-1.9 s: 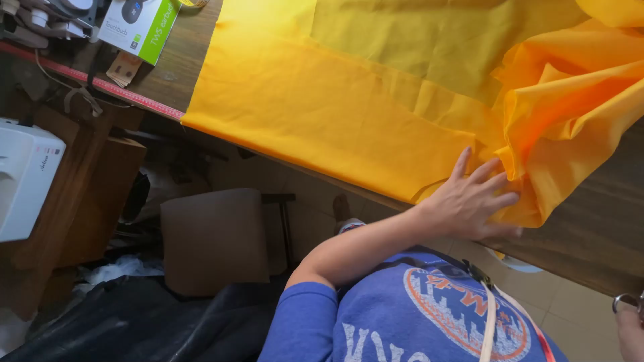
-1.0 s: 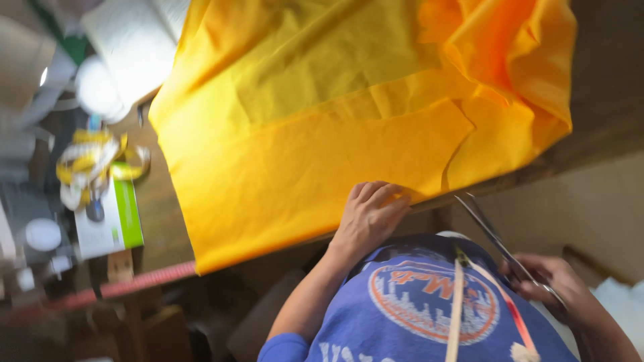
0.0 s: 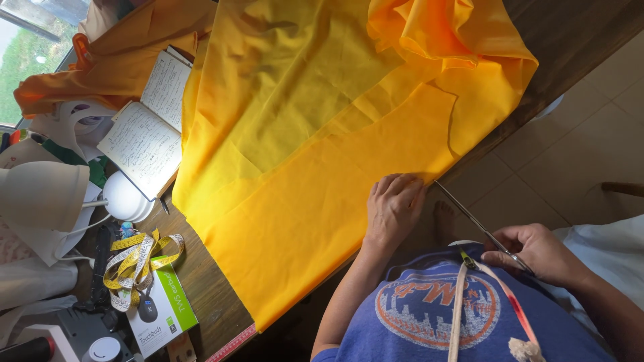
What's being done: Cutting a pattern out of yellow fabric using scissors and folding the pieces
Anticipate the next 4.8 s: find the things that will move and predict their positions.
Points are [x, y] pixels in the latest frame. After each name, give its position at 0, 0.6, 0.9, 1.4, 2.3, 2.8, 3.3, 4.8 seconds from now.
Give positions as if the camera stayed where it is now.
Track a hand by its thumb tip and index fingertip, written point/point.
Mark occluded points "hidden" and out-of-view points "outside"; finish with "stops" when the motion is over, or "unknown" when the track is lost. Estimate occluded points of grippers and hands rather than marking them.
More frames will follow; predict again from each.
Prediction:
metal scissors: [485, 230] [482, 223] [480, 219] [481, 219] [473, 213] [463, 212] [457, 212] [436, 204]
yellow fabric pattern piece: [324, 203] [325, 200] [324, 199] [323, 199] [319, 197] [318, 195] [309, 185] [323, 183]
left hand: [423, 187]/[422, 183] [417, 181]/[418, 174] [408, 178]/[418, 176] [421, 177]/[419, 171] [421, 180]/[412, 159] [415, 177]/[405, 161] [402, 162]/[405, 149] [414, 147]/[426, 117]
right hand: [480, 256]/[480, 255] [476, 251]/[488, 257] [473, 249]/[491, 256] [473, 250]/[498, 256] [466, 246]/[492, 249] [453, 236]/[468, 239] [446, 239]/[458, 239] [418, 224]/[428, 235]

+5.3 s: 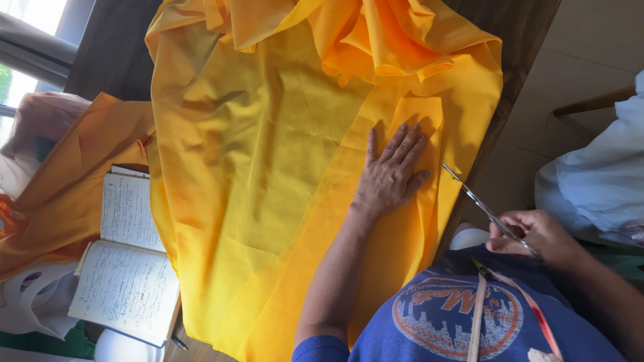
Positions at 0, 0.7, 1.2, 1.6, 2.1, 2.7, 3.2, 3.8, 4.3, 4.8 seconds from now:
metal scissors: [489, 213] [487, 217] [471, 213] [471, 216] [462, 216] [457, 218] [454, 206] [445, 189] [444, 176] [445, 164]
left hand: [428, 172]/[425, 136] [428, 173]/[426, 136] [429, 174]/[425, 136] [429, 175]/[425, 137] [424, 164]/[417, 154] [416, 155]/[431, 135] [415, 157]/[425, 136] [415, 159]/[423, 133] [414, 159]/[422, 133] [419, 142]/[433, 110]
right hand: [487, 247]/[495, 246] [488, 258]/[512, 253] [465, 247]/[488, 248] [461, 249]/[481, 253] [450, 239]/[466, 250] [441, 237]/[448, 243] [434, 222]/[445, 235] [424, 202]/[432, 218] [420, 188]/[429, 206] [423, 174]/[430, 194]

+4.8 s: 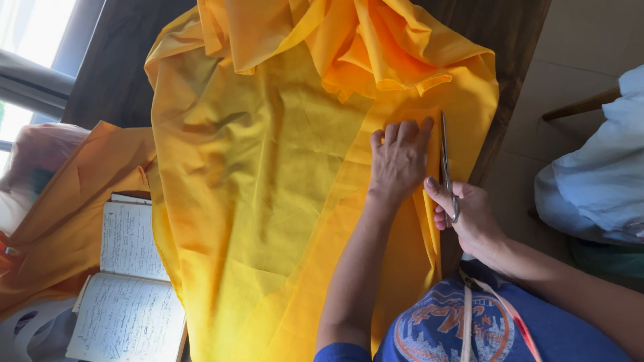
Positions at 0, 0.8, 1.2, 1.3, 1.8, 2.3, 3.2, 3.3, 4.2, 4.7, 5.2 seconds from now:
metal scissors: [447, 171] [449, 159] [448, 150] [451, 150] [489, 111] [475, 104] [454, 99] [455, 101] [446, 96] [432, 95] [421, 72]
left hand: [419, 151]/[430, 119] [419, 147]/[433, 113] [419, 148]/[429, 112] [419, 147]/[429, 112] [432, 145]/[417, 120] [463, 131]/[413, 116] [454, 135]/[404, 125] [454, 135]/[405, 125] [452, 131]/[405, 120] [452, 130]/[406, 118] [445, 133]/[409, 120]
right hand: [426, 182]/[434, 202] [427, 168]/[437, 187] [428, 158]/[439, 179] [432, 162]/[444, 179] [503, 127]/[514, 130] [495, 121]/[500, 117] [475, 109]/[481, 111] [477, 113]/[482, 111] [464, 111]/[474, 101] [448, 104]/[452, 100] [447, 68]/[446, 68]

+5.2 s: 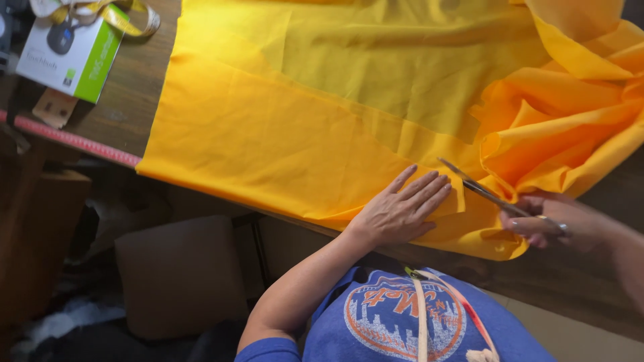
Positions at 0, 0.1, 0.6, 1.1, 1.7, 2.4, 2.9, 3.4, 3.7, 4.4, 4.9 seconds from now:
metal scissors: [501, 202] [506, 194] [517, 177] [510, 171] [491, 174] [483, 175] [481, 174] [451, 169] [446, 168] [434, 168] [419, 168]
left hand: [434, 224]/[450, 187] [435, 221]/[447, 188] [442, 196]/[446, 182] [442, 200]/[453, 182] [441, 203]/[452, 184] [441, 204]/[453, 184] [440, 205]/[452, 185] [437, 208]/[449, 189] [393, 170]/[358, 138] [384, 166]/[346, 129] [380, 165]/[347, 130]
right hand: [506, 226]/[505, 227] [521, 218]/[516, 219] [538, 191]/[526, 200] [533, 193]/[542, 191] [516, 195]/[511, 195] [502, 200]/[506, 195] [499, 199]/[506, 192] [469, 195]/[465, 199] [469, 194]/[461, 197] [442, 193]/[443, 194] [422, 192]/[432, 190]

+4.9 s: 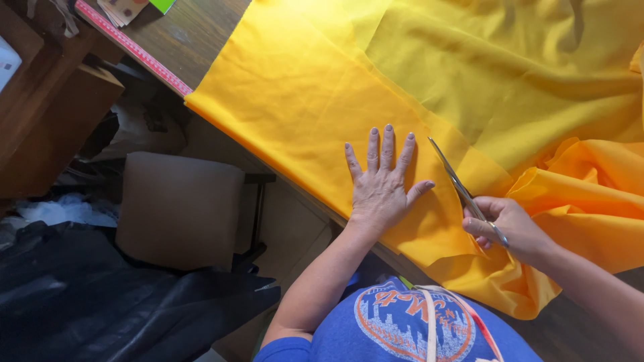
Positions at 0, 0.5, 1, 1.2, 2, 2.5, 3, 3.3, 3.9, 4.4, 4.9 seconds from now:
metal scissors: [467, 198] [454, 190] [448, 184] [444, 178] [456, 168] [455, 149] [459, 150] [449, 141] [437, 135] [428, 125] [414, 116]
left hand: [433, 182]/[412, 135] [432, 181]/[411, 135] [430, 180]/[409, 135] [429, 180]/[408, 134] [420, 158]/[400, 128] [413, 140]/[380, 97] [414, 138]/[382, 96] [415, 140]/[377, 96] [415, 140]/[375, 95] [416, 140]/[374, 94] [364, 104]/[341, 72]
right hand: [461, 223]/[471, 225] [443, 209]/[450, 215] [433, 196]/[438, 208] [427, 190]/[434, 202] [450, 187]/[456, 196] [456, 170]/[459, 177] [455, 179]/[471, 181] [442, 167]/[455, 169] [430, 159]/[447, 160] [422, 154]/[441, 153] [405, 143]/[435, 139]

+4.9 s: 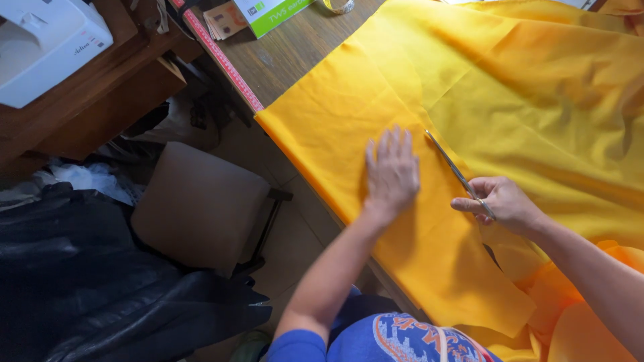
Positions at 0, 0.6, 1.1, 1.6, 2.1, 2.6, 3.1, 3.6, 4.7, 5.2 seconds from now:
metal scissors: [464, 181] [452, 166] [442, 153] [435, 144] [428, 136] [424, 128] [419, 129] [412, 118] [399, 96] [391, 83]
left hand: [420, 158]/[406, 126] [406, 141]/[391, 108] [405, 141]/[389, 108] [404, 141]/[389, 108] [405, 139]/[389, 109] [403, 140]/[383, 110] [360, 99]/[355, 61] [360, 99]/[358, 62] [366, 97]/[355, 49] [366, 95]/[345, 41]
right hand: [450, 203]/[480, 207] [440, 188]/[467, 192] [430, 174]/[456, 178] [421, 163]/[443, 167] [414, 151]/[434, 157] [411, 145]/[430, 149] [412, 153]/[427, 153] [403, 143]/[419, 144] [390, 114]/[403, 118] [381, 102]/[398, 102]

